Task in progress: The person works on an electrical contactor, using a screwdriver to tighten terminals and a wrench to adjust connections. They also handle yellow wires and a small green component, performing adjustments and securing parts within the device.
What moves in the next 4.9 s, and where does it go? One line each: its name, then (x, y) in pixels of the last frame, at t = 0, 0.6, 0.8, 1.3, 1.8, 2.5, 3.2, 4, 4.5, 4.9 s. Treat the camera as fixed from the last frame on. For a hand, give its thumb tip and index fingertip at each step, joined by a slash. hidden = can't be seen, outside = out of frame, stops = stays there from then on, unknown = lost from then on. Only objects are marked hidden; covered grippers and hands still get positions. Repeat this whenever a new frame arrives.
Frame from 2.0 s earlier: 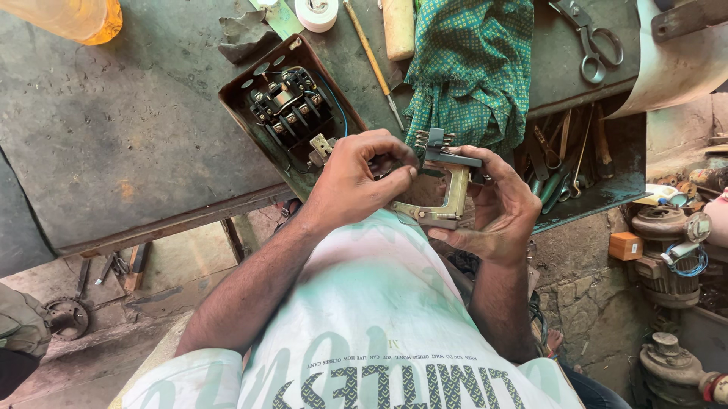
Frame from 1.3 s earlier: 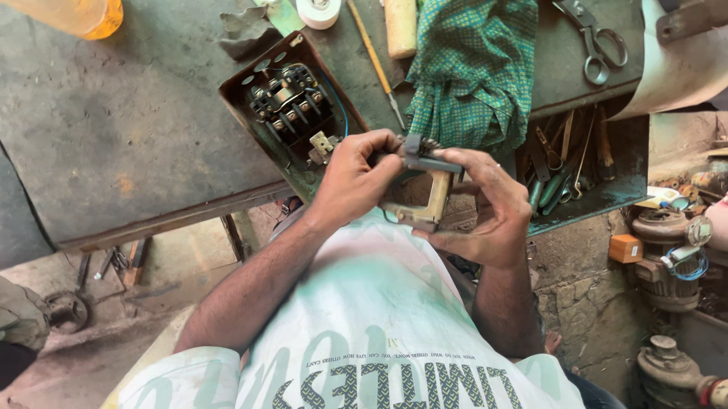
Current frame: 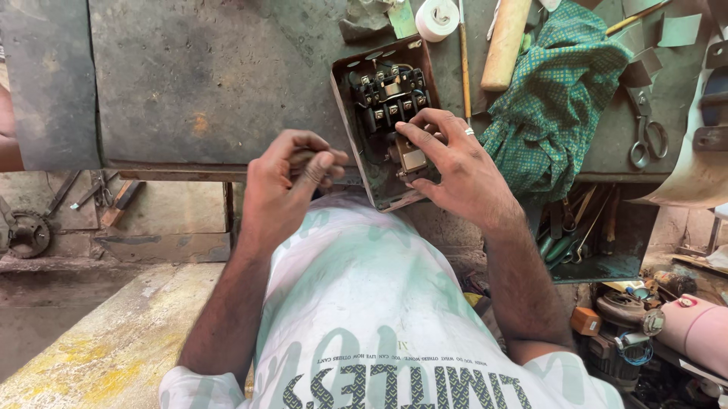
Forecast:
metal starter box with contactor: (387, 120) (387, 120) (387, 120) (387, 120) (387, 120) (400, 118) (404, 121) (388, 108) stops
long orange screwdriver: (465, 61) (465, 61) (465, 61) (465, 61) (465, 61) (466, 63) (542, 103) (600, 182) (557, 148) (548, 150)
left hand: (327, 156)/(325, 150) (398, 164)/(402, 153) (421, 164)/(426, 157) (362, 132)/(366, 124) (364, 137)/(367, 131) (390, 171)/(411, 146) (388, 170)/(420, 145) (461, 180)/(475, 155) (452, 156)/(459, 142) (446, 152)/(450, 139)
right hand: (415, 186)/(400, 126) (412, 184)/(425, 144) (426, 171)/(436, 158) (419, 154)/(421, 145) (424, 159)/(412, 143) (462, 113)/(474, 102) (514, 136)/(518, 111) (515, 177)/(524, 150) (487, 150)/(520, 135) (479, 149)/(505, 134)

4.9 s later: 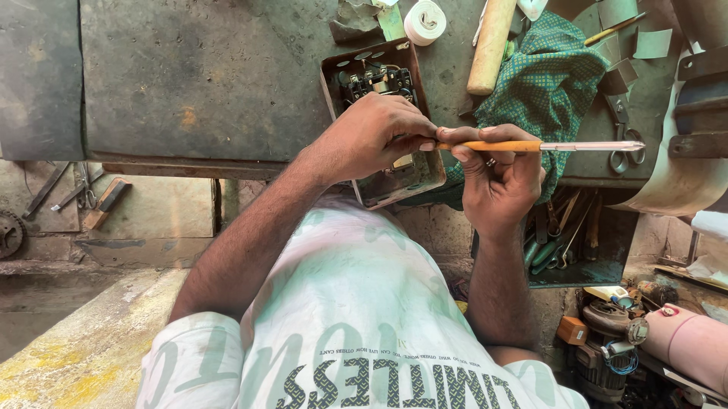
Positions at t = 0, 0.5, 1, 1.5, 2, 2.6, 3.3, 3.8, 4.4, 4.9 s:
metal starter box with contactor: (373, 82) (373, 82) (373, 82) (373, 82) (373, 82) (373, 82) (373, 82) (373, 82) (400, 116) (391, 121)
long orange screwdriver: (529, 145) (511, 137) (488, 109) (508, 119) (503, 104) (491, 110) (494, 118) (504, 112) (516, 131) (572, 145)
left hand: (431, 149)/(435, 136) (417, 129)/(437, 113) (490, 136)/(511, 84) (487, 136)/(518, 40) (490, 120)/(505, 61) (485, 126)/(515, 79) (486, 135)/(495, 110) (502, 139)/(472, 138) (373, 152)/(403, 130) (319, 109)/(334, 84)
right hand: (462, 145)/(488, 130) (447, 140)/(475, 122) (431, 126)/(453, 103) (427, 129)/(428, 120) (425, 122)/(430, 103) (429, 128)/(433, 118) (548, 122)/(549, 75) (503, 100)/(501, 95) (550, 120)/(544, 114) (612, 159)/(628, 143)

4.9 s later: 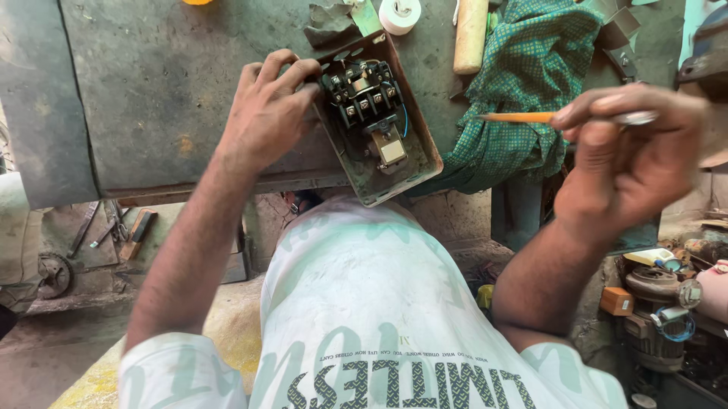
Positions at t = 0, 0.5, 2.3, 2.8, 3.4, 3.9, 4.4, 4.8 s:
metal starter box with contactor: (375, 118) (317, 103) hidden hidden hidden (358, 105) stops
long orange screwdriver: (552, 117) (579, 179) (358, 257) (405, 247) (419, 337) (394, 378) outside hidden
yellow twin wire: hidden hidden (365, 377) (365, 377) (393, 396) (427, 346) (377, 360) (405, 325)
left hand: (307, 117)/(318, 90) (317, 164)/(283, 166) (416, 343)/(416, 349) outside outside outside outside outside
right hand: (598, 126)/(616, 106) (633, 184)/(648, 179) (355, 227)/(352, 238) (420, 236)/(401, 224) (413, 355)/(392, 348) (451, 407)/outside outside (245, 348)/(270, 328)

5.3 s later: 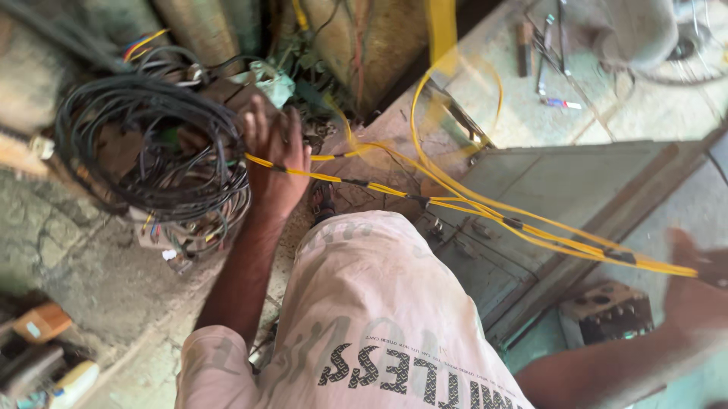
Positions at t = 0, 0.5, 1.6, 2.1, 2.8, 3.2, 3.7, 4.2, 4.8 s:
yellow twin wire: (455, 204) (463, 237) (468, 162) (472, 158) (458, 185) (485, 207) (530, 176) (556, 234) (530, 259)
left hand: (310, 141)/(296, 98) (294, 89)/(285, 69) (400, 212)/(409, 166) (470, 207)/(466, 196) (392, 229)/(400, 220) (429, 198)/(441, 173) outside (662, 289)/(647, 291) (653, 285)/(634, 301)
right hand: outside/(676, 263) (705, 360)/(671, 367) (502, 200)/(496, 183) (515, 161)/(487, 156) (605, 140)/(586, 143) (645, 196)/(639, 182) (503, 252)/(502, 246) (635, 377)/(632, 372) (645, 307)/(634, 311)

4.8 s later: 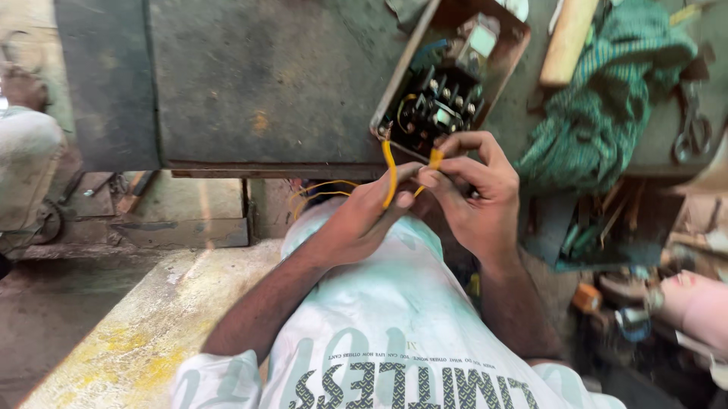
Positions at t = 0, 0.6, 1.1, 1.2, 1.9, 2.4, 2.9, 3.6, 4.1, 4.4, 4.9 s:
long orange screwdriver: hidden (496, 115) (494, 113) (491, 114) (473, 121) (487, 101) (502, 78) (526, 97) (523, 95) (534, 104) (545, 112)
yellow twin wire: (398, 182) (420, 115) (423, 110) (425, 109) (413, 105) (403, 101) (411, 92) (428, 97) (435, 102) (446, 114) (460, 122)
left hand: (410, 196)/(423, 170) (448, 129)/(446, 101) (464, 123)/(462, 101) (467, 123)/(462, 102) (455, 121)/(460, 104) (450, 113)/(443, 102) (458, 115)/(434, 96) (455, 119)/(451, 95) (463, 123)/(446, 107) (472, 134)/(465, 107) (477, 143)/(478, 118)
right hand: (431, 175)/(437, 169) (671, 76)/(599, 101) (671, 42)/(581, 95) (677, 37)/(577, 94) (571, 38)/(554, 82) (576, 65)/(513, 89) (490, 70)/(500, 54) (525, 91)/(529, 50) (502, 112)/(511, 70) (500, 101)/(516, 84) (509, 122)/(533, 101)

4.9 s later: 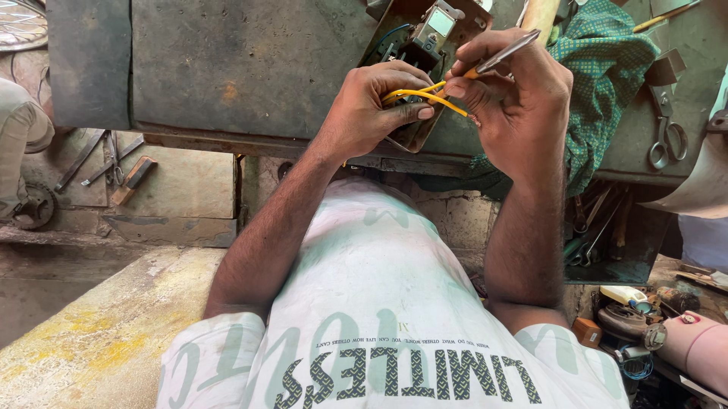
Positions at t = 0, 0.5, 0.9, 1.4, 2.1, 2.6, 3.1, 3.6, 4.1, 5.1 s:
long orange screwdriver: (482, 67) (475, 75) (495, 77) (486, 82) (483, 83) (474, 92) (519, 76) (442, 124) (451, 171) (417, 176)
yellow twin wire: (416, 93) (418, 98) (427, 98) (426, 100) (427, 100) (417, 98) (421, 98) (398, 78) (405, 129) (387, 126)
left hand: (433, 114)/(434, 90) (436, 120)/(432, 103) (431, 120)/(433, 105) (439, 119)/(445, 99) (444, 118)/(449, 98) (437, 116)/(429, 106) (435, 120)/(435, 95) (394, 95)/(420, 79) (325, 80)/(286, 24) (369, 108)/(370, 103)
right hand: (450, 79)/(470, 55) (465, 94)/(472, 35) (486, 79)/(490, 40) (469, 78)/(485, 46) (476, 77)/(485, 44) (458, 95)/(470, 46) (557, 79)/(569, 51) (398, 133)/(405, 114) (421, 142)/(422, 135) (396, 144)/(400, 130)

